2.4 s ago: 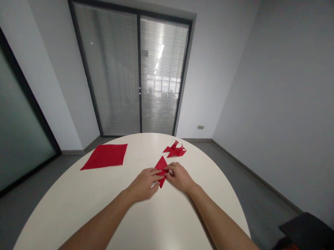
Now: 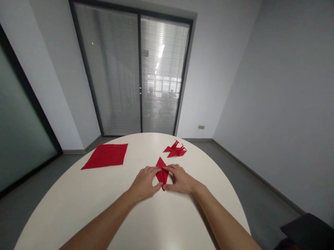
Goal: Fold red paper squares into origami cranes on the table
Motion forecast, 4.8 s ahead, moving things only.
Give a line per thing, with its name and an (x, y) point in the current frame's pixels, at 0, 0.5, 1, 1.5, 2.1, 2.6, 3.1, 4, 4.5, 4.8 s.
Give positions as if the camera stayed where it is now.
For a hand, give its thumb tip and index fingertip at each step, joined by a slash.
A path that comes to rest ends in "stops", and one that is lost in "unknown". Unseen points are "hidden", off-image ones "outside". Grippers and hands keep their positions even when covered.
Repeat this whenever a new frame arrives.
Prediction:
partly folded red origami paper: (162, 173) (162, 174) (163, 175) (163, 175) (164, 176) (164, 177) (163, 178) (162, 179) (163, 183) (162, 182)
left hand: (160, 183)/(162, 171) (161, 179)/(161, 167) (158, 176)/(160, 172) (155, 176)/(158, 176) (153, 170)/(154, 171) (153, 172)/(153, 174) (157, 171)/(156, 172) (157, 174)/(159, 168) (158, 175)/(161, 169) (156, 173)/(159, 169)
right hand: (164, 188)/(162, 168) (166, 177)/(164, 172) (171, 177)/(164, 170) (172, 175)/(170, 173) (170, 172)/(170, 172) (168, 170)/(169, 170) (166, 172)/(167, 171) (168, 170)/(163, 170) (168, 176)/(161, 168) (167, 174)/(161, 168)

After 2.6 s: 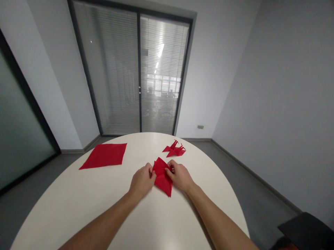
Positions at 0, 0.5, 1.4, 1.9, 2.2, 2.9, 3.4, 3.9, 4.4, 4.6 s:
partly folded red origami paper: (163, 176) (162, 178) (161, 179) (162, 183) (161, 182) (159, 182) (159, 182) (160, 176) stops
left hand: (152, 171)/(152, 174) (156, 170)/(155, 172) (156, 173)/(158, 167) (157, 175)/(160, 169) (155, 173)/(158, 169) (156, 176)/(161, 176) (157, 182)/(164, 177) (160, 181)/(163, 173) (158, 176)/(161, 173) (155, 174)/(159, 173)
right hand: (168, 169)/(168, 169) (165, 172)/(166, 171) (167, 169)/(162, 170) (167, 176)/(160, 167) (166, 174)/(160, 168) (165, 177)/(161, 175) (162, 184)/(162, 177) (165, 176)/(163, 178) (163, 179)/(161, 181) (165, 178)/(162, 181)

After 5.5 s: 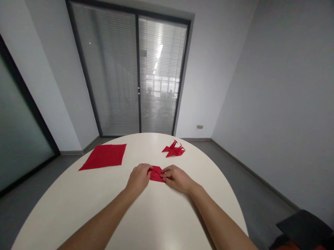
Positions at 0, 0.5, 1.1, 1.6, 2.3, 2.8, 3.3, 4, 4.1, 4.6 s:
left hand: (148, 171)/(152, 170) (157, 176)/(159, 175) (157, 178)/(158, 175) (157, 181)/(161, 177) (158, 182)/(160, 179) (157, 181)/(161, 179) (158, 181)/(164, 174) (159, 180)/(164, 178) (159, 180)/(163, 178) (156, 180)/(160, 178)
right hand: (164, 179)/(159, 180) (164, 177)/(159, 178) (168, 178)/(158, 175) (167, 176)/(161, 176) (164, 177)/(159, 167) (161, 184)/(160, 167) unknown

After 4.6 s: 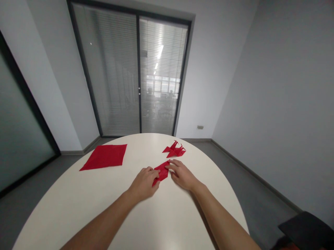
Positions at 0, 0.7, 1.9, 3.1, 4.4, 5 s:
left hand: (157, 181)/(160, 179) (157, 182)/(163, 176) (156, 179)/(162, 177) (156, 174)/(160, 175) (152, 173)/(153, 170) (158, 180)/(164, 176)
right hand: (174, 174)/(165, 168) (172, 171)/(167, 171) (166, 185)/(162, 178) (168, 176)/(164, 174) (167, 174)/(163, 170) (165, 174)/(162, 171)

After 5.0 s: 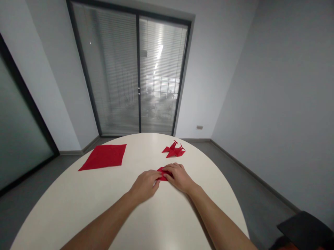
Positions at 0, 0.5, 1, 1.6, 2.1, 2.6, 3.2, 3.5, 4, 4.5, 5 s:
partly folded red origami paper: (162, 174) (161, 172) (161, 172) (159, 171) (160, 177) (159, 175) (157, 173) (158, 173) (157, 173) (156, 169) (156, 170)
left hand: (158, 180)/(163, 176) (157, 178)/(160, 176) (155, 176)/(160, 174) (155, 180)/(161, 182) (154, 180)/(163, 178) (156, 182)/(161, 177) (157, 179)/(160, 175) (155, 174)/(159, 174) (152, 173)/(158, 172) (154, 175)/(158, 170) (155, 178)/(158, 169)
right hand: (165, 174)/(161, 171) (165, 180)/(161, 175) (167, 173)/(164, 173) (165, 175)/(161, 174) (163, 181)/(158, 173) (165, 187)/(160, 173) (165, 177)/(160, 177) (165, 175)/(162, 177) (166, 176)/(156, 174) (156, 188)/(156, 170) (156, 185)/(163, 170)

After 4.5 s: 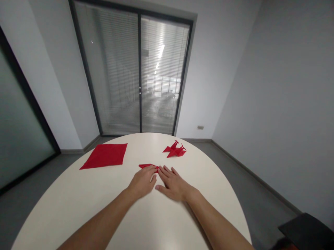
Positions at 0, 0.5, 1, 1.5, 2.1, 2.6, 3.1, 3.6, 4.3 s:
partly folded red origami paper: (157, 169) (156, 169) (156, 169) (156, 168) (157, 169) (157, 172) (158, 174) stops
left hand: (155, 175)/(159, 169) (156, 177)/(159, 169) (155, 179)/(159, 169) (152, 174)/(147, 165) (157, 174)/(156, 165) (157, 176)/(161, 168) (157, 176)/(159, 176) stops
right hand: (157, 187)/(156, 170) (157, 185)/(164, 170) (158, 181)/(159, 168) (159, 181)/(160, 168) (159, 181)/(160, 168) (160, 178)/(157, 173) (162, 177)/(161, 180) (163, 176)/(159, 178) (164, 174)/(160, 174)

